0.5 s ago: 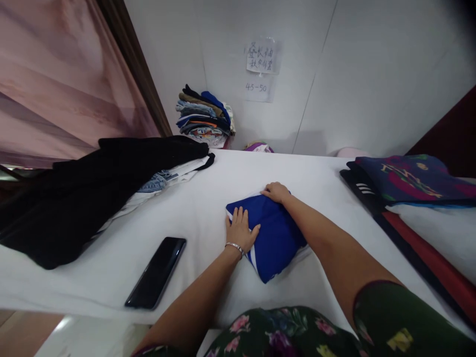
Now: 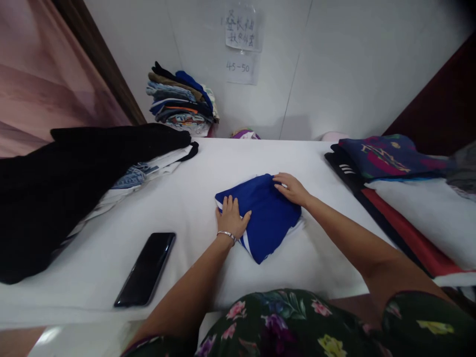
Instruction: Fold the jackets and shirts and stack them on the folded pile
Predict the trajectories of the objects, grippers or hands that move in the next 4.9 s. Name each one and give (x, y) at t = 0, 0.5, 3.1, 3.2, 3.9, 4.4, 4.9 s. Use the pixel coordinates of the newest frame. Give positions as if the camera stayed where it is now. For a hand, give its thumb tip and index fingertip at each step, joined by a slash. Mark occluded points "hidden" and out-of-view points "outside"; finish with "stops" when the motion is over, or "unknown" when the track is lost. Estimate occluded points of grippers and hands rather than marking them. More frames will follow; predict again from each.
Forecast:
folded blue jacket with white stripes: (262, 214) (262, 214) (306, 202) (316, 200) outside (454, 198) (449, 200)
right hand: (274, 186)/(269, 181) (311, 215)/(306, 208) (346, 184)/(338, 169) (354, 182)/(346, 167) outside outside (410, 178)/(406, 171)

